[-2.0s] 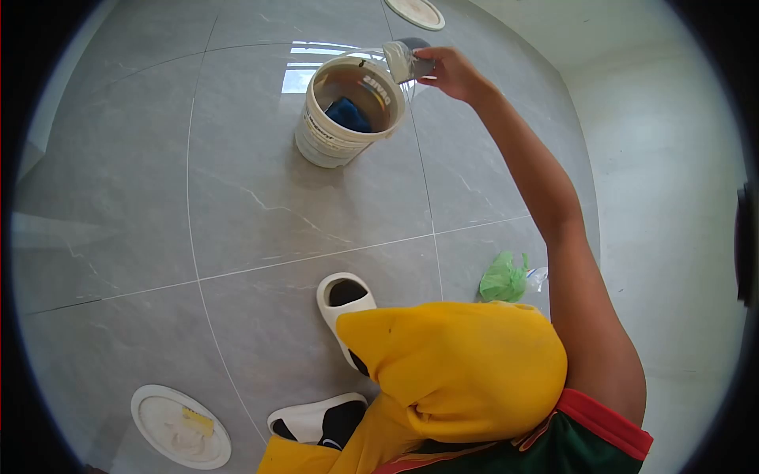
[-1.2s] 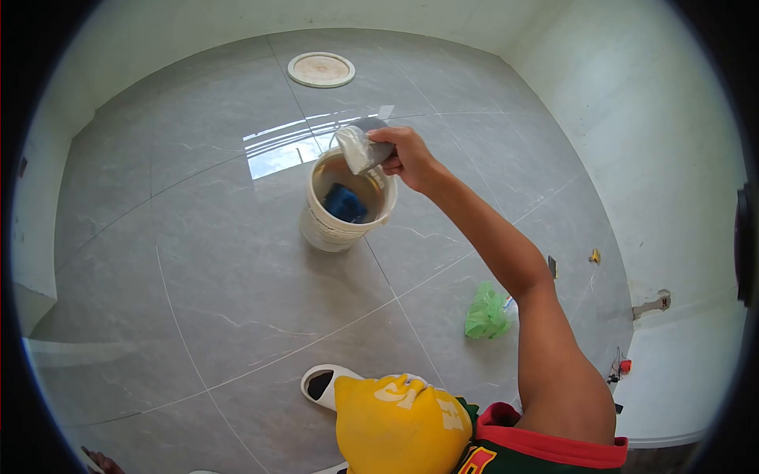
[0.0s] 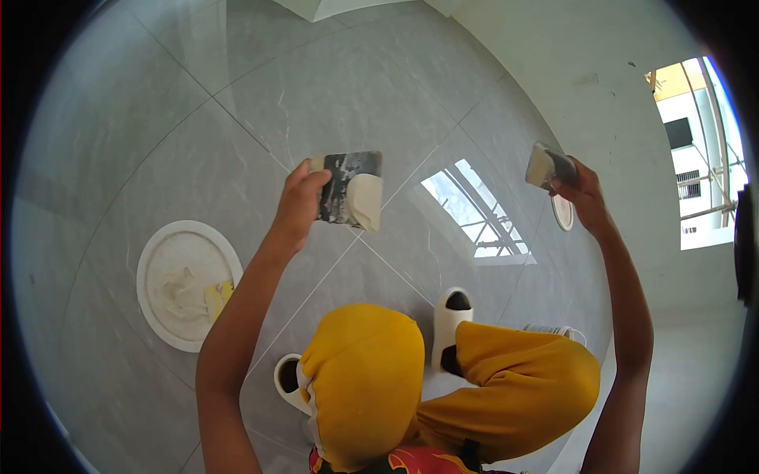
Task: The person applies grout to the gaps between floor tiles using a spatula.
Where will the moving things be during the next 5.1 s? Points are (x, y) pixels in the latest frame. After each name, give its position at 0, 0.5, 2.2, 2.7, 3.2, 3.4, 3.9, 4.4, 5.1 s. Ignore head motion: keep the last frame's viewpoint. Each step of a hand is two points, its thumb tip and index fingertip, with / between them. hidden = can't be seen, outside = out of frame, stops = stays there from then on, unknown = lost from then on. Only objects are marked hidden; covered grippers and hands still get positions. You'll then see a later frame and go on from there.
small gray grout float: (549, 168) (439, 164) (463, 135) (459, 123) (470, 125) (463, 114) (438, 154) (451, 137) (460, 122)
wide metal scraper with grout: (347, 190) (376, 146) hidden hidden hidden hidden hidden hidden hidden
left hand: (326, 170)/(335, 167) (356, 133)/(360, 135) (141, 275)/(149, 259) (106, 297)/(109, 282) (141, 226)/(147, 211) (110, 291)/(113, 266) (80, 313)/(78, 288) (84, 346)/(78, 306) (94, 275)/(115, 200)
right hand: (554, 187)/(549, 170) (455, 159)/(437, 153) (474, 134)/(467, 131) (470, 131)/(465, 125) (479, 128)/(477, 125) (468, 120)/(467, 116) (446, 158)/(441, 154) (464, 142)/(458, 139) (471, 131)/(466, 129)

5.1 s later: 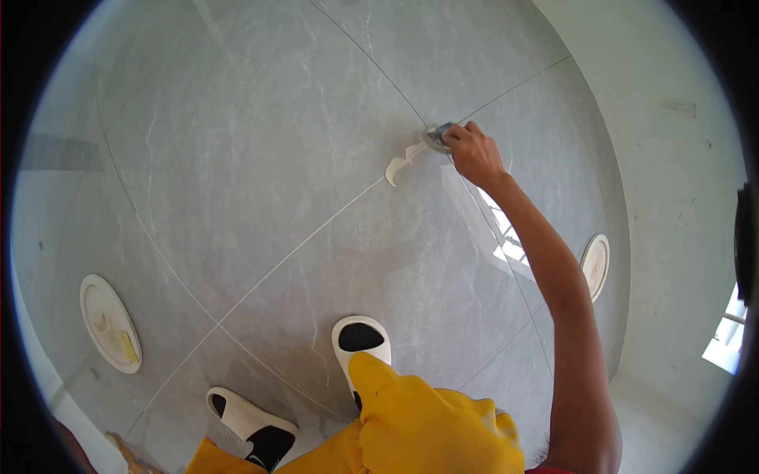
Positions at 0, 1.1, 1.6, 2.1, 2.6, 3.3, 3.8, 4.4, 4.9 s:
small gray grout float: (439, 137) (440, 137) (441, 155) (455, 171) (442, 141) (470, 200) (481, 181) (518, 266) (516, 248)
wide metal scraper with grout: hidden hidden hidden hidden hidden hidden (84, 109) (471, 228) (448, 151)
right hand: (457, 158)/(448, 152) (435, 150)/(441, 151) (436, 166)/(443, 165) (461, 189)/(462, 183) (469, 146)/(450, 136) (479, 215)/(480, 212) (497, 194)/(490, 188) (520, 281)/(521, 262) (519, 262)/(518, 251)

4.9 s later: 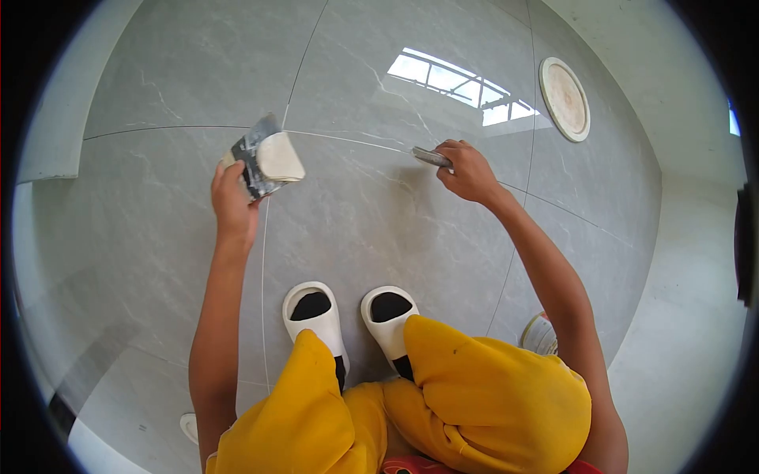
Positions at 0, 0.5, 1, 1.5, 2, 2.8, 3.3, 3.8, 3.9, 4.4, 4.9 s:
small gray grout float: (432, 158) (424, 170) (465, 177) (389, 136) (500, 172) (528, 181) (484, 168) (522, 192) (525, 188) (517, 170) (452, 185)
wide metal scraper with grout: (264, 159) (208, 187) (210, 190) (205, 196) (205, 199) (197, 204) (204, 199) (201, 200) (202, 198) (212, 198) (366, 184)
left hand: (239, 162)/(246, 148) (187, 191)/(195, 180) (188, 195)/(196, 181) (184, 200)/(191, 185) (182, 203)/(189, 189) (178, 208)/(186, 195) (183, 201)/(191, 185) (181, 201)/(189, 187) (181, 203)/(190, 188) (190, 197)/(199, 183) (346, 177)/(350, 164)
right hand: (445, 169)/(437, 158) (441, 177)/(435, 169) (481, 193)/(478, 188) (411, 140)/(402, 138) (514, 181)/(507, 171) (531, 198)/(529, 194) (497, 176)/(489, 170) (531, 204)/(529, 200) (534, 206)/(532, 204) (514, 176)/(516, 178) (454, 198)/(447, 181)

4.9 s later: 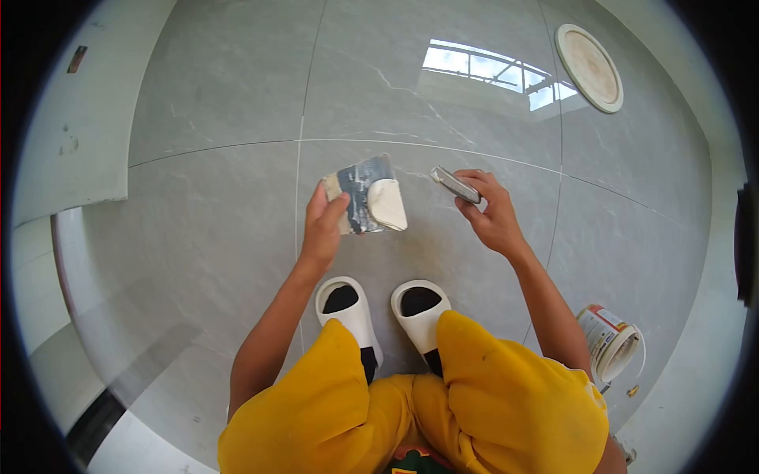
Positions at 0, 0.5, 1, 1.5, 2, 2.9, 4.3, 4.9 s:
small gray grout float: (457, 186) (513, 212) (554, 185) (563, 230) (561, 211) (549, 269) (499, 263) (541, 280)
wide metal scraper with grout: (365, 197) (372, 178) (335, 181) (333, 182) (328, 183) (333, 183) (446, 215) (406, 199)
left hand: (343, 193)/(349, 179) (353, 177)/(358, 169) (315, 181)/(323, 172) (313, 182)/(321, 172) (309, 183)/(319, 175) (312, 185)/(323, 177) (428, 206)/(431, 198) (388, 192)/(391, 182)
right hand: (460, 200)/(451, 182) (526, 225)/(520, 215) (551, 194)/(557, 195) (567, 241)/(567, 232) (573, 226)/(566, 213) (538, 281)/(543, 284) (518, 277)/(509, 262) (535, 291)/(542, 289)

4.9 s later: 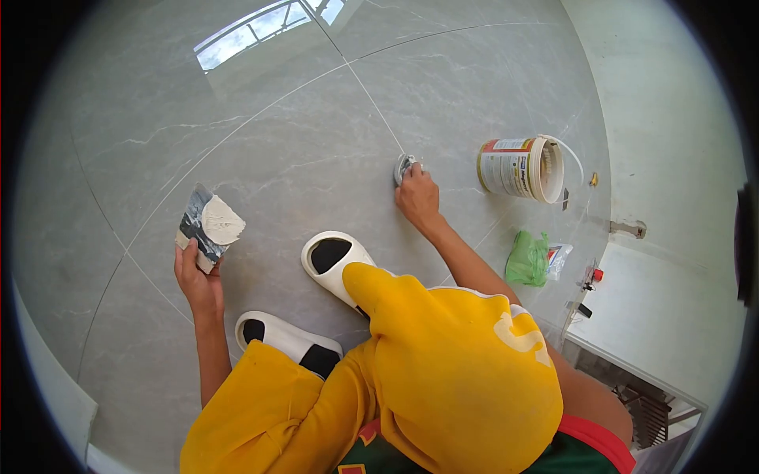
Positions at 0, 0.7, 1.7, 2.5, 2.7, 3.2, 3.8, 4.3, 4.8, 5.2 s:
small gray grout float: (404, 169) (407, 179) (433, 179) (463, 237) (445, 244) (451, 264) (435, 175) (454, 258) (465, 247) (391, 112)
wide metal scraper with grout: (210, 229) (204, 233) (197, 245) (194, 243) (189, 244) (185, 245) (183, 246) (181, 245) (183, 253) (213, 232)
left hand: (190, 241)/(191, 226) (185, 246)/(186, 231) (180, 258)/(179, 245) (177, 254)/(178, 240) (175, 256)/(175, 242) (170, 258)/(171, 244) (169, 261)/(170, 247) (166, 260)/(169, 245) (168, 266)/(168, 252) (191, 244)/(190, 227)
right hand: (406, 183)/(412, 176) (415, 190)/(420, 186) (445, 196)/(437, 182) (469, 248)/(468, 238) (449, 254)/(453, 245) (455, 274)/(461, 270) (443, 177)/(440, 184) (456, 269)/(460, 261) (463, 242)/(464, 249) (395, 104)/(393, 112)

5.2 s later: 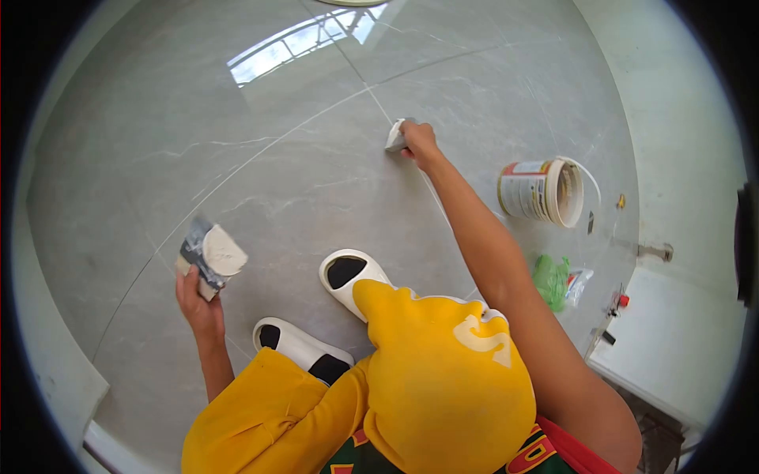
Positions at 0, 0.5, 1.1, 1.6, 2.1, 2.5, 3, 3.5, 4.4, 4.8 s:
small gray grout float: (398, 136) (259, 225) (228, 229) (214, 248) (193, 262) (188, 250) (177, 207) (234, 134) (403, 72) (390, 86)
wide metal scraper with grout: (212, 256) (215, 251) (219, 255) (192, 268) (184, 271) (172, 266) (149, 247) (192, 177) (135, 244) (188, 133)
left hand: (190, 266)/(192, 250) (224, 269)/(207, 257) (202, 260)/(206, 246) (172, 271)/(175, 260) (167, 276)/(170, 265) (160, 274)/(160, 263) (168, 273)/(148, 275) (172, 187)/(177, 172) (124, 250)/(132, 241) (169, 129)/(177, 127)
right hand: (402, 128)/(401, 136) (268, 223)/(260, 215) (245, 248)/(221, 233) (242, 230)/(199, 254) (213, 249)/(187, 264) (216, 241)/(166, 258) (173, 206)/(171, 199) (267, 136)/(212, 138) (417, 79)/(405, 68) (402, 89)/(394, 80)

